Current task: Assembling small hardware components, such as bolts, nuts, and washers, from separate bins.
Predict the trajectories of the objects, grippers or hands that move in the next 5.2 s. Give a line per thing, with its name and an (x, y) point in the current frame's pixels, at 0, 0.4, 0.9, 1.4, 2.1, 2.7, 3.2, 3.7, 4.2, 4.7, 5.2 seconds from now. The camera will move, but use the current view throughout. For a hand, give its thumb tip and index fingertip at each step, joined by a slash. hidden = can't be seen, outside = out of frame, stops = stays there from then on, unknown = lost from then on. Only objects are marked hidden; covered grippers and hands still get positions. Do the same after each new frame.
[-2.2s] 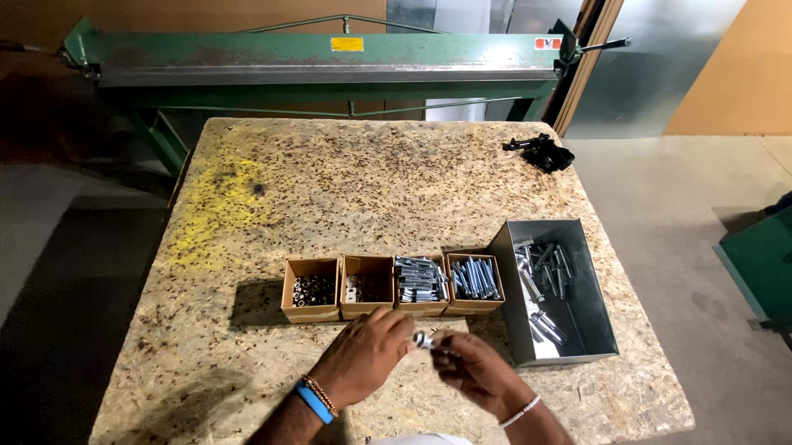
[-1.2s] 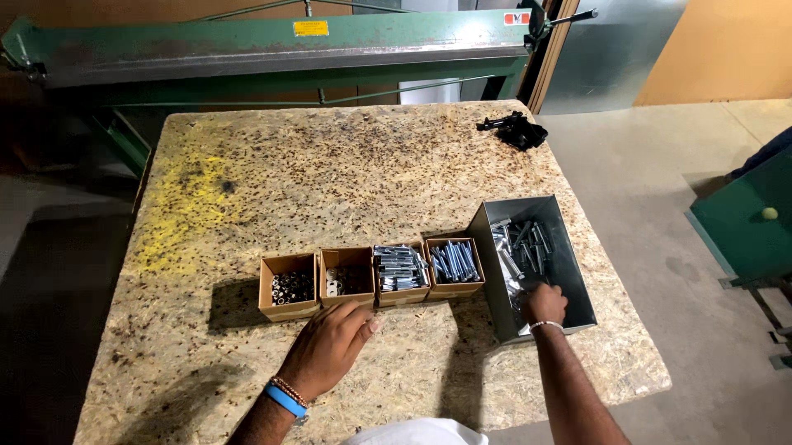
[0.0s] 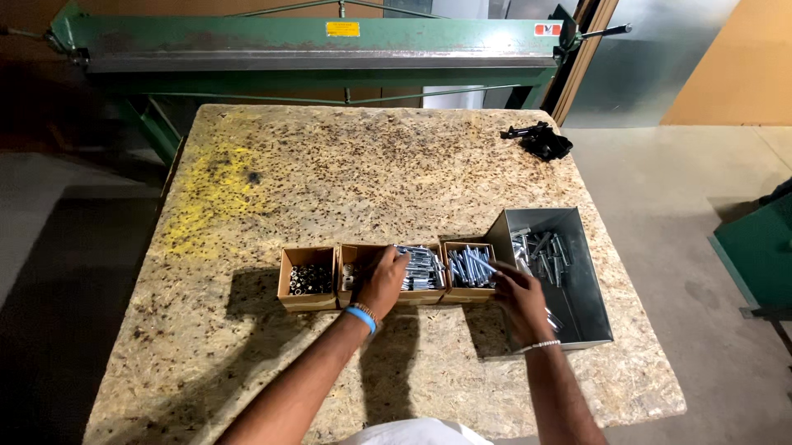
silver threaded bolt: (488, 266) (466, 283) (433, 294) (420, 326) (421, 316) (422, 306) (407, 308) (411, 315) (414, 312) (417, 312) (402, 318)
silver metal sleeve: hidden (407, 257) (394, 291) (412, 324) (421, 316) (422, 306) hidden hidden hidden hidden hidden
flat steel washer: hidden hidden hidden hidden hidden hidden (396, 301) (404, 307) (408, 303) (412, 303) (394, 316)
left hand: (405, 276)/(407, 266) (406, 268)/(404, 263) (394, 297)/(399, 292) (416, 330)/(414, 307) (362, 284)/(369, 285) (373, 276)/(372, 282) (395, 305)/(397, 296) (374, 300)/(373, 282) (318, 286)/(320, 288) (324, 274)/(326, 270) (392, 322)/(389, 306)
right hand: (495, 275)/(496, 268) (474, 283)/(470, 287) (439, 296)/(437, 292) (425, 325)/(420, 333) (424, 319)/(425, 321) (426, 310)/(427, 312) (412, 310)/(416, 321) (412, 313)/(409, 314) (416, 310)/(422, 318) (420, 312)/(421, 316) (408, 323)/(415, 335)

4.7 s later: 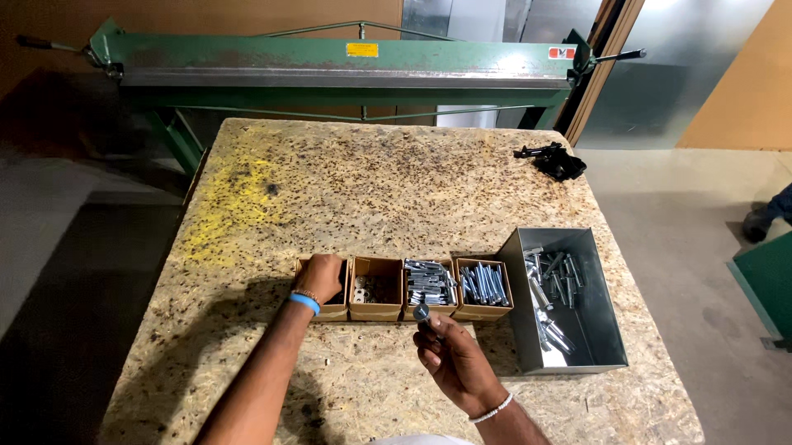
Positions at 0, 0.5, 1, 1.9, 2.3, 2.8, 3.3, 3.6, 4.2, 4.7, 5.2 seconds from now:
silver threaded bolt: (427, 321) (412, 327) (412, 335) (413, 331) (416, 333) (416, 332) (418, 352) (431, 348) (434, 350) (565, 296) hidden
flat steel washer: (422, 313) (404, 325) hidden hidden hidden hidden hidden hidden hidden hidden hidden
small hex nut: hidden (396, 323) (402, 331) (402, 326) (401, 328) (400, 331) (411, 350) hidden hidden hidden hidden
left hand: (336, 282)/(337, 278) (403, 330)/(400, 313) (413, 341)/(401, 329) (397, 335)/(404, 317) (382, 333)/(404, 324) (403, 330)/(387, 336) (393, 347)/(401, 348) (427, 342)/(417, 334) (420, 350)/(418, 346) (402, 343)/(403, 324) (392, 339)/(392, 329)
right hand: (429, 321)/(430, 326) (417, 331)/(424, 344) (415, 339)/(411, 342) (417, 336)/(411, 339) (415, 337)/(414, 342) (417, 338)/(414, 337) (420, 350)/(418, 360) (433, 346)/(442, 363) (443, 350)/(439, 361) (556, 299)/(564, 288) (521, 299)/(527, 296)

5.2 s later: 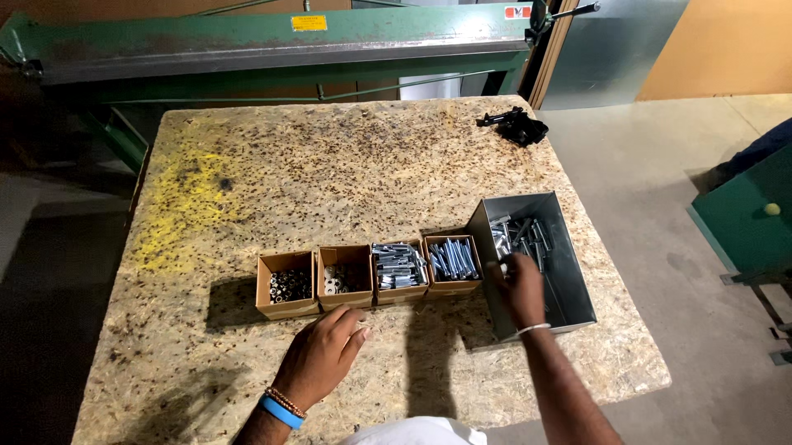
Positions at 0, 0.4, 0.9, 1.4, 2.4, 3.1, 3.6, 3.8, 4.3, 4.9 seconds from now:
silver threaded bolt: hidden (470, 268) (477, 260) (449, 272) (404, 316) (399, 309) (403, 304) (404, 303) (402, 299) (391, 309)
silver metal sleeve: hidden hidden (385, 250) (382, 247) (391, 318) (399, 309) (403, 304) (404, 303) (402, 299) hidden
flat steel washer: hidden hidden hidden hidden hidden hidden hidden hidden (373, 267) (381, 300)
left hand: (364, 330)/(364, 319) (370, 312)/(368, 308) (389, 255)/(385, 247) (390, 250)/(386, 242) (389, 324)/(400, 304) (338, 280)/(346, 282) (344, 281)/(348, 283) (337, 280)/(345, 283) (370, 274)/(369, 266) (376, 316)/(374, 294)
right hand: (494, 270)/(499, 267) (462, 271)/(471, 269) (484, 266)/(487, 259) (460, 279)/(456, 279) (413, 308)/(397, 301) (406, 313)/(410, 319) (412, 309)/(417, 316) (413, 308)/(418, 314) (413, 305)/(418, 317) (399, 309)/(404, 325)

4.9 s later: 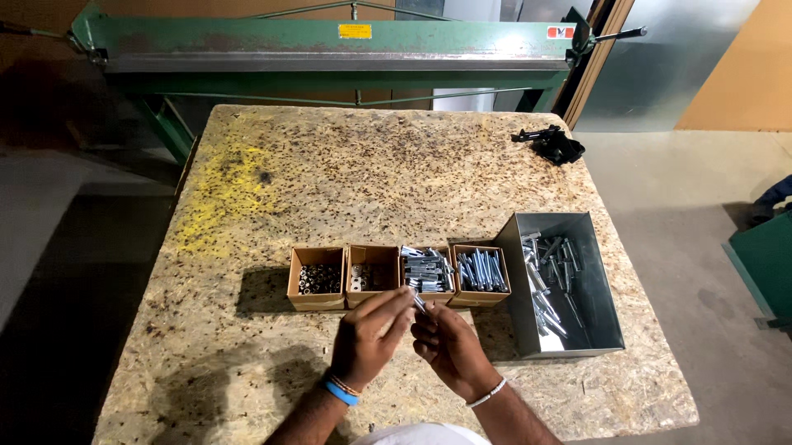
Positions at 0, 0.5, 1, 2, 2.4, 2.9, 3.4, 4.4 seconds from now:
flat steel washer: (412, 294) (413, 299) (419, 296) (404, 308) hidden hidden hidden hidden
left hand: (406, 309)/(405, 288) (316, 280)/(321, 284) (313, 276)/(319, 280) (401, 315)/(399, 300) (400, 317)/(395, 305) (397, 319)/(398, 286) (380, 321)/(405, 302) (378, 315)/(387, 310)

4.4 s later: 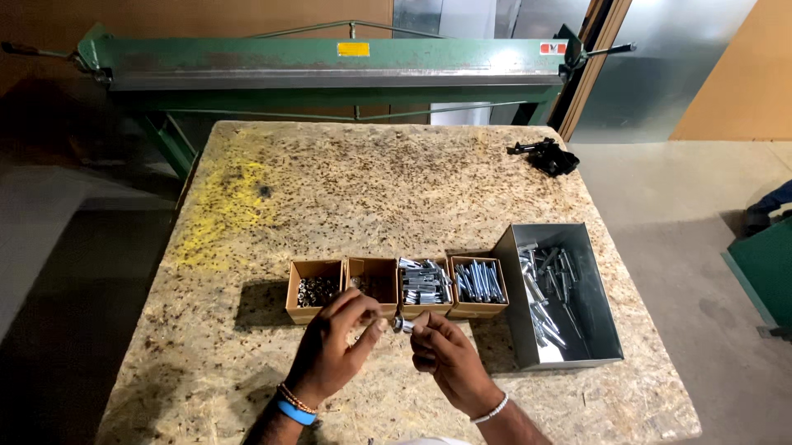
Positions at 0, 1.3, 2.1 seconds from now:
silver threaded bolt: (407, 326) (560, 317) hidden
right hand: (417, 329)/(417, 336) (552, 312)/(558, 312) (496, 296)/(504, 304)

